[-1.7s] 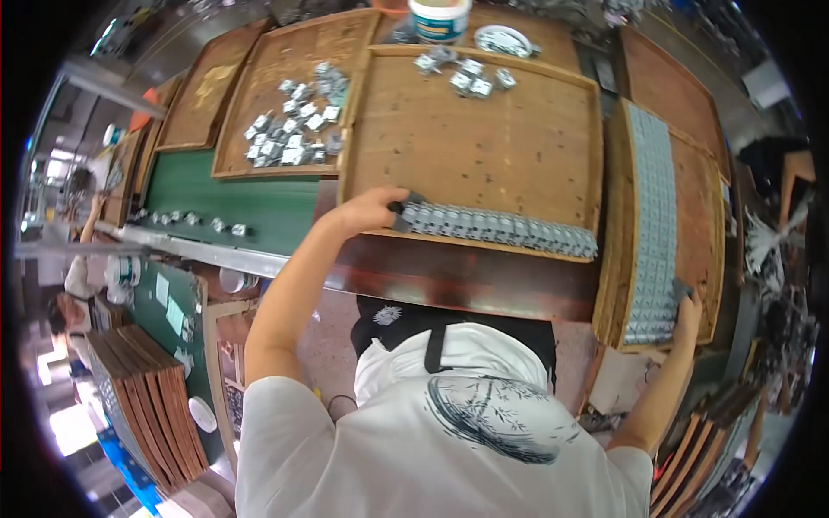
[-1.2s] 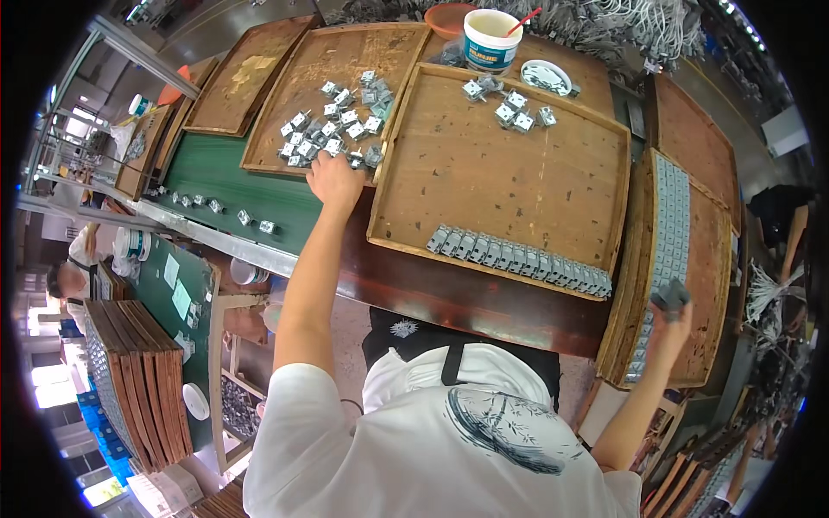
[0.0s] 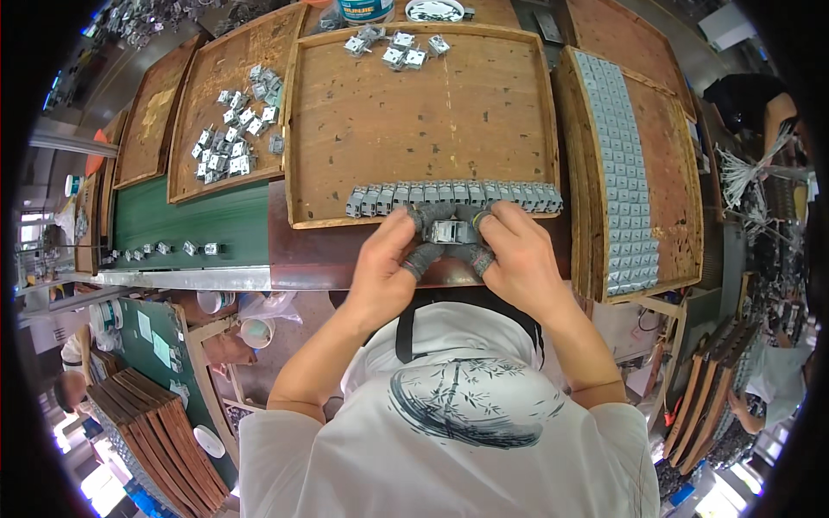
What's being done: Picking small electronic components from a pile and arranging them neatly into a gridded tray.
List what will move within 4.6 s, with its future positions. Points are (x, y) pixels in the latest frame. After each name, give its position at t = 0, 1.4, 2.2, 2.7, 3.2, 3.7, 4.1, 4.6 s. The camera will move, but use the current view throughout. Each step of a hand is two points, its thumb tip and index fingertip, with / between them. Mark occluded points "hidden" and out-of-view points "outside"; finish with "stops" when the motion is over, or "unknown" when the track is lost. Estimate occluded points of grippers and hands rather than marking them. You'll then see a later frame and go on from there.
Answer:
small metal component: (443, 232) (335, 200) stops
small metal component: (212, 249) (212, 249) (212, 249) (242, 233) (412, 250) (445, 236) (435, 240) (442, 269)
gray metal cover: hidden (662, 249) (687, 235) (562, 187) (448, 243) (455, 232) (445, 241) (451, 271)
left hand: (433, 253)/(444, 215) (327, 212)/(350, 186) (309, 207)/(307, 175) (248, 229)/(246, 219) (419, 262)/(420, 227) (438, 268)/(438, 214) (434, 261)/(428, 217) (451, 285)/(448, 234)
right hand: (472, 246)/(476, 223) (659, 247)/(660, 241) (691, 231)/(691, 221) (556, 191)/(561, 166) (461, 257)/(468, 239) (464, 247)/(467, 231) (451, 257)/(454, 237) (444, 291)/(452, 267)

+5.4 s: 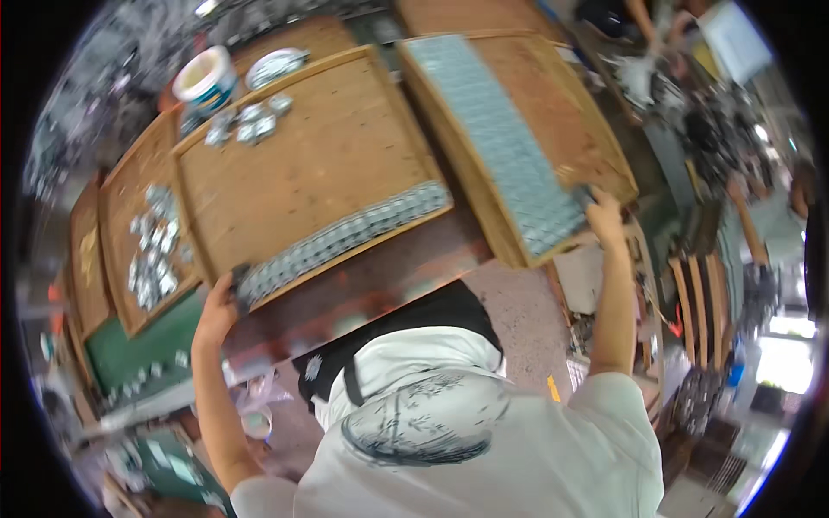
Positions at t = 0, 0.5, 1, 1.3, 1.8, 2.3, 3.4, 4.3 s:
small metal component: (181, 357) (188, 348) (213, 313) (239, 274) (311, 280) (328, 274) (239, 282) (243, 287)
small metal component: (157, 369) (157, 369) (157, 369) (157, 369) (157, 369) (157, 369) (157, 369) (171, 346)
gray metal cover: (582, 197) (610, 177) (454, 209) (377, 250) (352, 267) (344, 270) hidden hidden
left hand: (242, 302)/(244, 269) (193, 343)/(181, 343) (222, 313)/(215, 300) (255, 283)/(242, 259) (323, 293)/(312, 262) (346, 302)/(317, 261) (225, 295)/(237, 268) (181, 339)/(170, 338)
right hand: (583, 198)/(585, 190) (604, 171)/(603, 162) (446, 205)/(445, 185) (370, 256)/(363, 231) (366, 278)/(364, 256) (362, 278)/(356, 265) (518, 191)/(512, 182) (614, 188)/(616, 182)

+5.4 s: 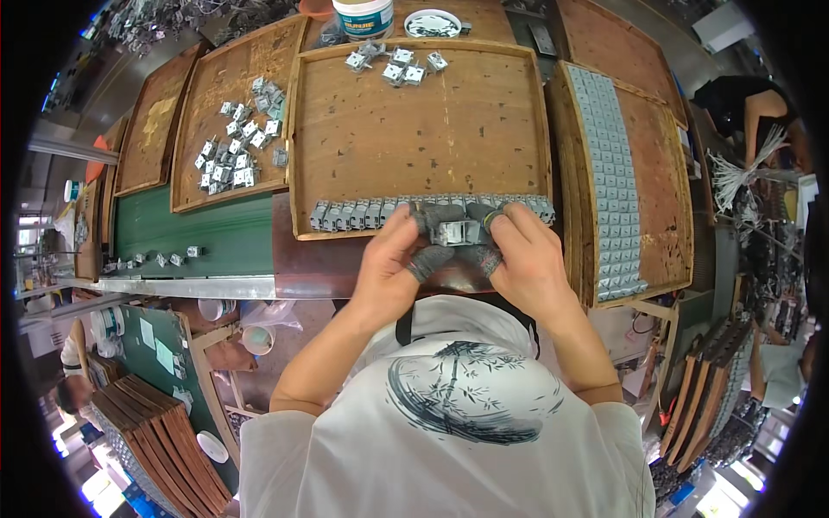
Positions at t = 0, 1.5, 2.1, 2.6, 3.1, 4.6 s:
small metal component: (451, 233) (277, 214) (307, 210) (302, 213) (303, 221) (303, 221)
small metal component: (194, 251) (194, 251) (194, 251) (194, 251) (209, 247) (474, 242)
gray metal cover: hidden hidden hidden hidden (654, 277) (501, 227)
left hand: (447, 252)/(452, 217) (295, 213)/(296, 188) (285, 214)/(302, 197) (288, 227)/(299, 196) (214, 245)/(202, 241) (457, 252)/(460, 225)
right hand: (480, 246)/(492, 229) (477, 239)/(478, 233) (652, 279)/(649, 268) (645, 299)/(657, 287) (657, 282)/(664, 269) (485, 226)/(490, 212)

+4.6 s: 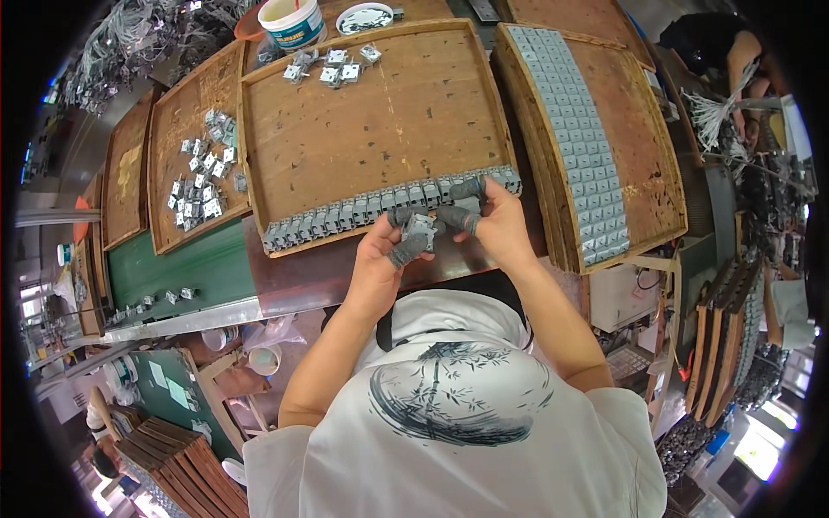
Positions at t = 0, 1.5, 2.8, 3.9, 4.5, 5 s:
small metal component: (421, 229) (462, 224) (498, 182) (504, 150) stops
small metal component: (187, 293) (187, 293) (187, 293) (187, 293) (278, 194) (417, 167)
gray metal cover: (464, 207) (473, 229) (507, 184) hidden hidden hidden
gray metal cover: hidden hidden hidden (585, 41) (437, 145) (441, 166)
left hand: (418, 241)/(419, 213) (467, 249)/(459, 194) (504, 198)/(508, 162) (249, 225)/(238, 213) (271, 201)/(265, 181) (419, 186)/(415, 148)
right hand: (446, 209)/(451, 193) (467, 241)/(483, 212) (524, 198)/(529, 196) (586, 28)/(583, 21) (439, 152)/(427, 132) (455, 180)/(453, 154)

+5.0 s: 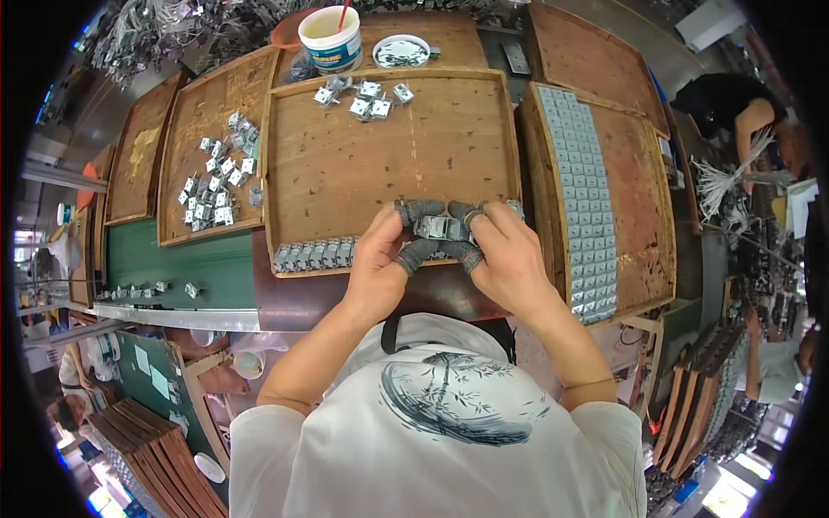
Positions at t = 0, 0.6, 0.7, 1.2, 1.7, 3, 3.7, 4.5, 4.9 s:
small metal component: (435, 228) (460, 224) (465, 228) (504, 225) (496, 212) stops
small metal component: (403, 93) (403, 93) (403, 93) (403, 93) (403, 93) (430, 138) (449, 215) (454, 233) (462, 245)
gray metal cover: (457, 229) (464, 228) (468, 234) (499, 235) hidden hidden hidden hidden hidden
gray metal cover: hidden hidden hidden hidden (588, 121) (581, 111) (477, 195) (495, 233) (484, 252)
left hand: (434, 246)/(436, 210) (445, 258)/(450, 201) (454, 246)/(449, 193) (492, 251)/(505, 210) (481, 227)/(491, 205) (431, 136)/(435, 123) (459, 233)/(459, 192) (454, 253)/(457, 212) (457, 263)/(466, 231)
right hand: (467, 244)/(470, 221) (476, 245)/(481, 228) (476, 247)/(482, 231) (502, 244)/(516, 229) (590, 120)/(592, 118) (588, 106)/(588, 104) (477, 197)/(475, 179) (494, 238)/(493, 214) (488, 271)/(502, 253)

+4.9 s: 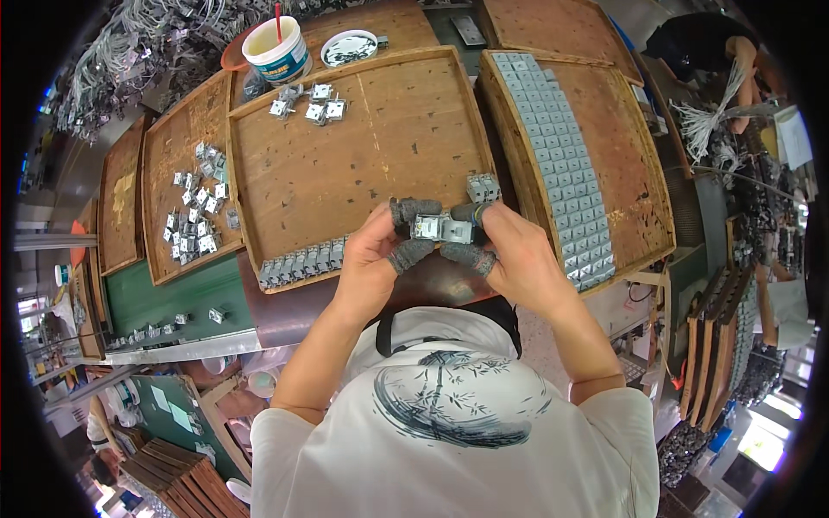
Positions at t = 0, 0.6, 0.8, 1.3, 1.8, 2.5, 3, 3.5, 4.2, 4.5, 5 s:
small metal component: (429, 228) (456, 212) (462, 218) (486, 205) (463, 183) hidden hidden (462, 184) stops
small metal component: (216, 315) (216, 315) (216, 315) (216, 315) (216, 315) (221, 293) (232, 272) (370, 226) (432, 213) (460, 225) (449, 183)
gray metal cover: (457, 232) (467, 219) (464, 230) (483, 224) hidden hidden hidden hidden hidden hidden hidden
gray metal cover: hidden hidden hidden hidden (550, 82) (486, 160) (444, 202) (446, 217) (447, 234) (464, 245) hidden
left hand: (429, 248)/(432, 213) (453, 238)/(459, 196) (452, 261)/(447, 195) (476, 247)/(479, 203) (445, 206)/(456, 182) (239, 284)/(226, 280) (254, 262)/(250, 249) (402, 242)/(398, 204) (436, 249)/(429, 193) (451, 267)/(449, 230) (434, 206)/(443, 184)
right hand: (465, 250)/(477, 229) (486, 234)/(488, 218) (472, 250)/(479, 233) (487, 240)/(495, 225) (550, 80)/(552, 83) (502, 152)/(485, 139) (440, 197)/(434, 185) (458, 235)/(463, 210) (448, 248)/(462, 219) (458, 259)/(477, 241) (560, 90)/(561, 93)

